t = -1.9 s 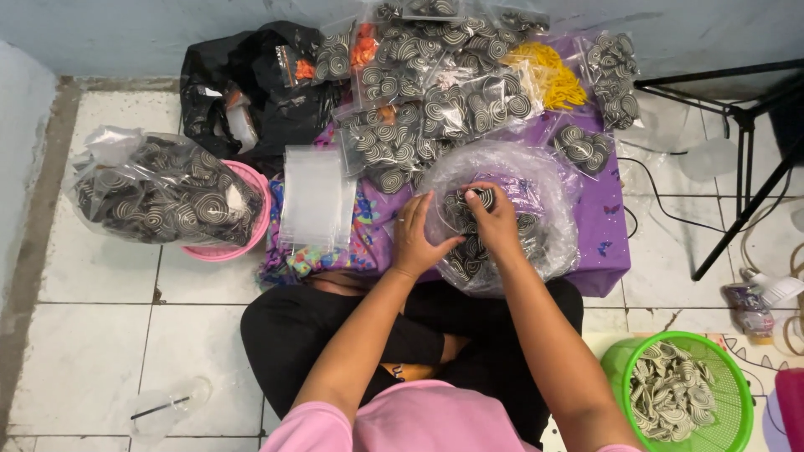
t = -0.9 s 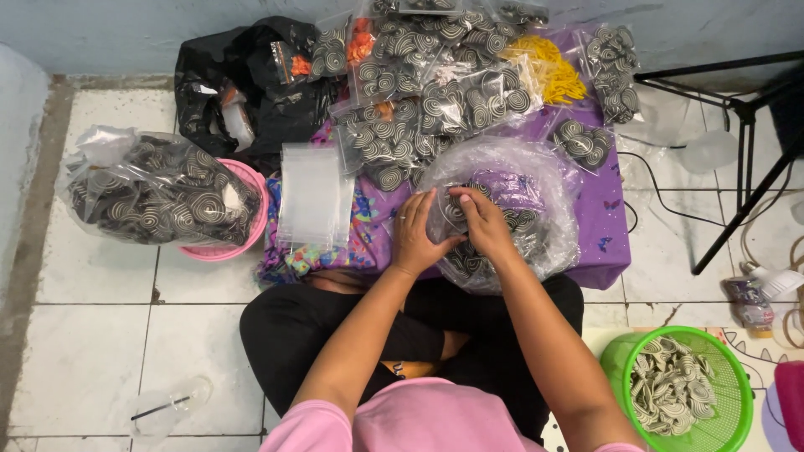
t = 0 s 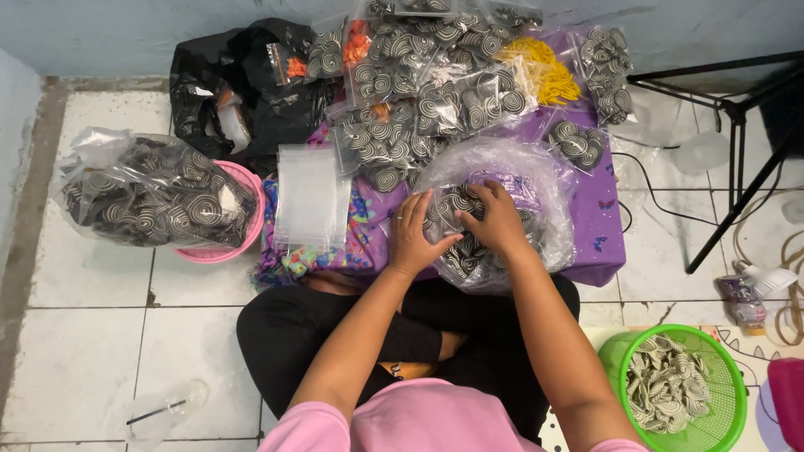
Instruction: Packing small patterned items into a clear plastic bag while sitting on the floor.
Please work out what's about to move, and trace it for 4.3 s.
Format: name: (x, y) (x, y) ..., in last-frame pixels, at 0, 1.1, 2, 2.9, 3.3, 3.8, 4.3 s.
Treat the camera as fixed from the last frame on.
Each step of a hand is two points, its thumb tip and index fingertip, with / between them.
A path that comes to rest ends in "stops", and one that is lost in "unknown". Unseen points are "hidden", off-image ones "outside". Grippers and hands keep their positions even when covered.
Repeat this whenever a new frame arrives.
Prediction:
small clear zip bag of spiral chips: (437, 220) (430, 239) (413, 245) (405, 231) (411, 225) stops
black-and-white spiral chip: hidden hidden hidden (471, 206) (476, 203) (452, 212) hidden
left hand: (461, 240)/(431, 192) (458, 260)/(439, 202) (401, 239)/(404, 239) (391, 227)/(400, 217) (395, 221)/(403, 211) stops
right hand: (460, 214)/(468, 188) (437, 241)/(433, 236) (430, 260)/(422, 250) (464, 221)/(466, 195) (469, 205)/(476, 191) (458, 196)/(451, 191) (433, 220)/(439, 200)

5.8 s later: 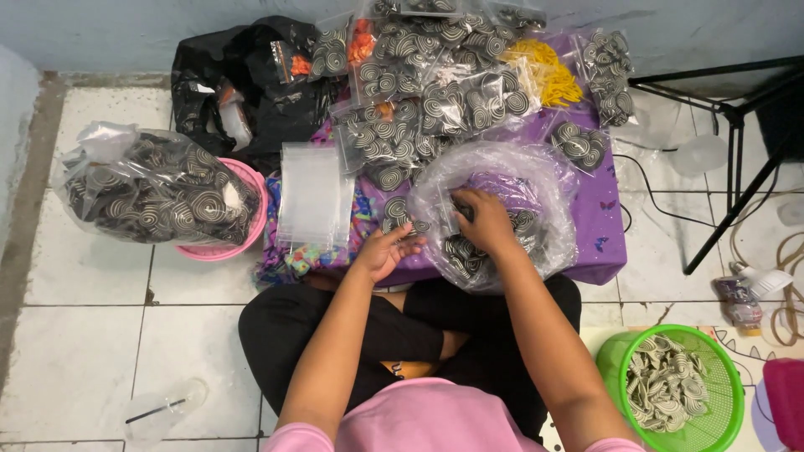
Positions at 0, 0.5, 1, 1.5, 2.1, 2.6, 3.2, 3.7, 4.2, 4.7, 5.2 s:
black-and-white spiral chip: hidden hidden (483, 213) (468, 194) (465, 193) (463, 195) (430, 218) hidden hidden hidden hidden
right hand: (455, 214)/(454, 192) (463, 219)/(455, 202) (479, 226)/(477, 210) (466, 205)/(476, 195) (466, 198)/(459, 196) (471, 203)/(477, 189) (463, 205)/(458, 195) (453, 203)/(446, 180) (451, 245)/(463, 197) (451, 208)/(448, 191) (484, 213)/(483, 200)

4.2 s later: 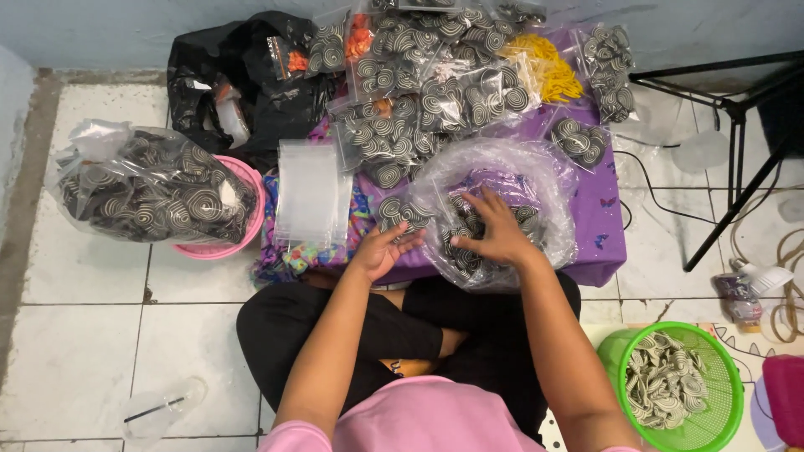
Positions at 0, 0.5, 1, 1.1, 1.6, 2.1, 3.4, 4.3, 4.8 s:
small clear zip bag of spiral chips: (408, 212) (408, 210) (409, 212) (410, 213) (443, 211) (441, 211) stops
black-and-white spiral chip: hidden hidden (492, 202) (493, 201) (498, 185) (491, 187) (468, 203) hidden hidden
left hand: (405, 225)/(406, 218) (404, 225)/(404, 216) (403, 230)/(403, 216) (405, 228)/(405, 218) (433, 226)/(434, 213) (427, 228)/(428, 218) (425, 226)/(426, 217) stops
right hand: (449, 244)/(462, 196) (450, 207)/(446, 190) (483, 211)/(482, 198) (480, 210)/(483, 197) (493, 184)/(502, 174) (483, 184)/(495, 174) (486, 201)/(475, 192) (485, 195)/(481, 201) (474, 204)/(472, 208)

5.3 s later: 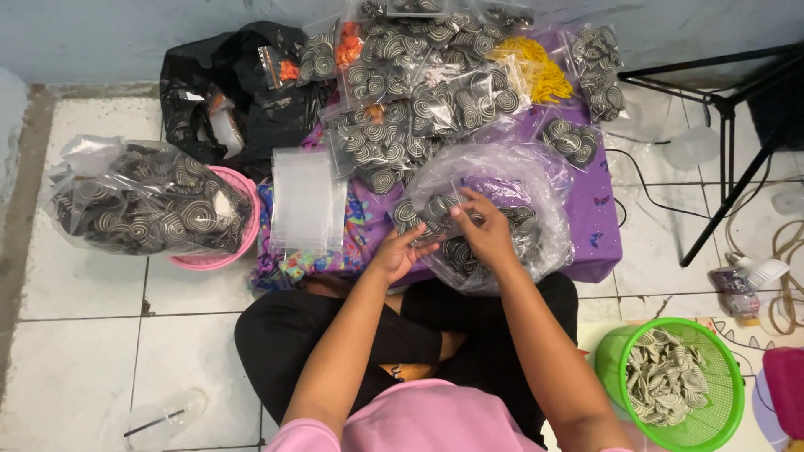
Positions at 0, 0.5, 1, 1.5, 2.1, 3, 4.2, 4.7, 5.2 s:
small clear zip bag of spiral chips: (427, 215) (431, 214) (429, 213) (426, 213) (442, 191) (447, 205) (447, 206) (439, 211) (438, 209)
black-and-white spiral chip: hidden hidden hidden (476, 200) (494, 177) (492, 189) (472, 209) hidden hidden
left hand: (424, 224)/(426, 217) (422, 225)/(425, 219) (421, 224)/(427, 216) (418, 225)/(422, 215) (431, 203)/(434, 198) (436, 216)/(439, 212) stops
right hand: (452, 210)/(453, 209) (487, 201)/(492, 202) (455, 219)/(464, 198) (473, 209)/(468, 195) (491, 183)/(491, 168) (488, 193)/(487, 184) (484, 198)/(483, 189) (464, 207)/(459, 193) (464, 207)/(467, 196)

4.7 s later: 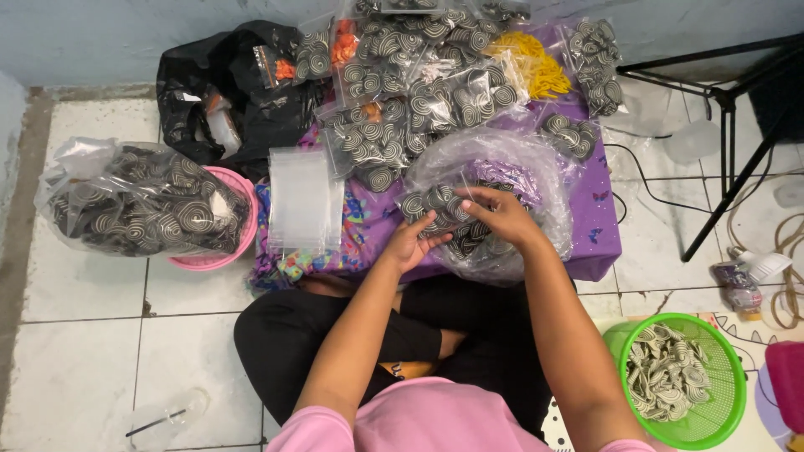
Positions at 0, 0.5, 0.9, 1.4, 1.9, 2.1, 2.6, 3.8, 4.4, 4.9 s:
small clear zip bag of spiral chips: (437, 207) (436, 205) (438, 206) (440, 207) (442, 208) (442, 209) (448, 214) (515, 66) (599, 86) (599, 86)
small empty clear zip bag: hidden hidden hidden hidden hidden hidden hidden (306, 198) (308, 198) (407, 262)
left hand: (433, 213)/(437, 205) (432, 213)/(436, 205) (432, 213)/(435, 205) (436, 215)/(436, 204) (438, 216)/(440, 213) (437, 217)/(439, 214) (439, 221)/(442, 220) (353, 230)/(361, 220) (348, 247)/(328, 225) (401, 238)/(394, 226)
right hand: (461, 203)/(457, 190) (462, 203)/(465, 192) (462, 204)/(465, 190) (477, 205)/(478, 208) (474, 204)/(477, 215) (474, 202)/(477, 215) (477, 202)/(479, 215) (485, 186)/(464, 179) (466, 214)/(457, 203) (403, 271)/(401, 238)

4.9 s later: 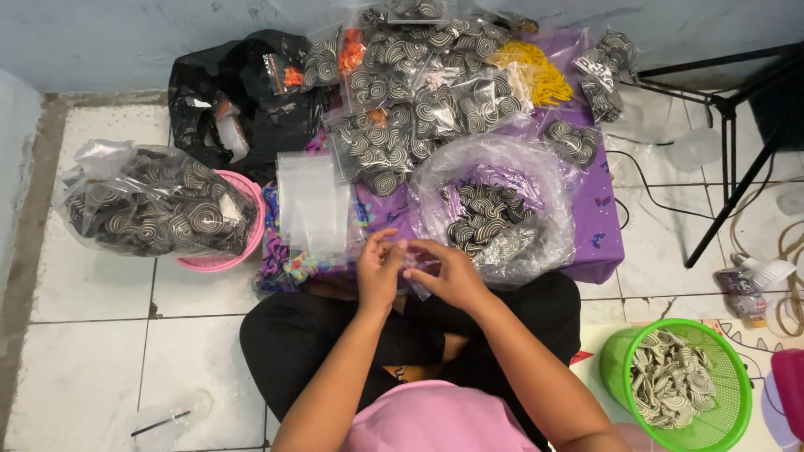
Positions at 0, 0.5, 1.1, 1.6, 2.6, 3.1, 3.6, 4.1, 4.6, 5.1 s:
small empty clear zip bag: (410, 266) (426, 258) (418, 262) (425, 240) (460, 291) (474, 287) (443, 163) (450, 228) (422, 231) (421, 222)
large open plastic bag of spiral chips: (491, 212) (491, 212) (491, 212) (491, 212) (491, 212) (513, 212) (491, 182) (484, 187) (477, 203) (477, 203)
left hand: (404, 243)/(397, 230) (422, 248)/(421, 243) (424, 243)/(420, 246) (453, 261)/(423, 207) (473, 329)/(472, 269) (491, 306)/(481, 274) (462, 170)/(446, 153) (465, 250)/(454, 213) (443, 250)/(422, 215) (454, 238)/(415, 193)
right hand: (405, 275)/(404, 243) (442, 238)/(428, 224) (423, 262)/(419, 223) (437, 233)/(426, 228) (498, 233)/(504, 220) (534, 233)/(546, 226) (471, 205)/(475, 205) (465, 242)/(469, 242) (451, 230)/(469, 202) (470, 216)/(468, 209)

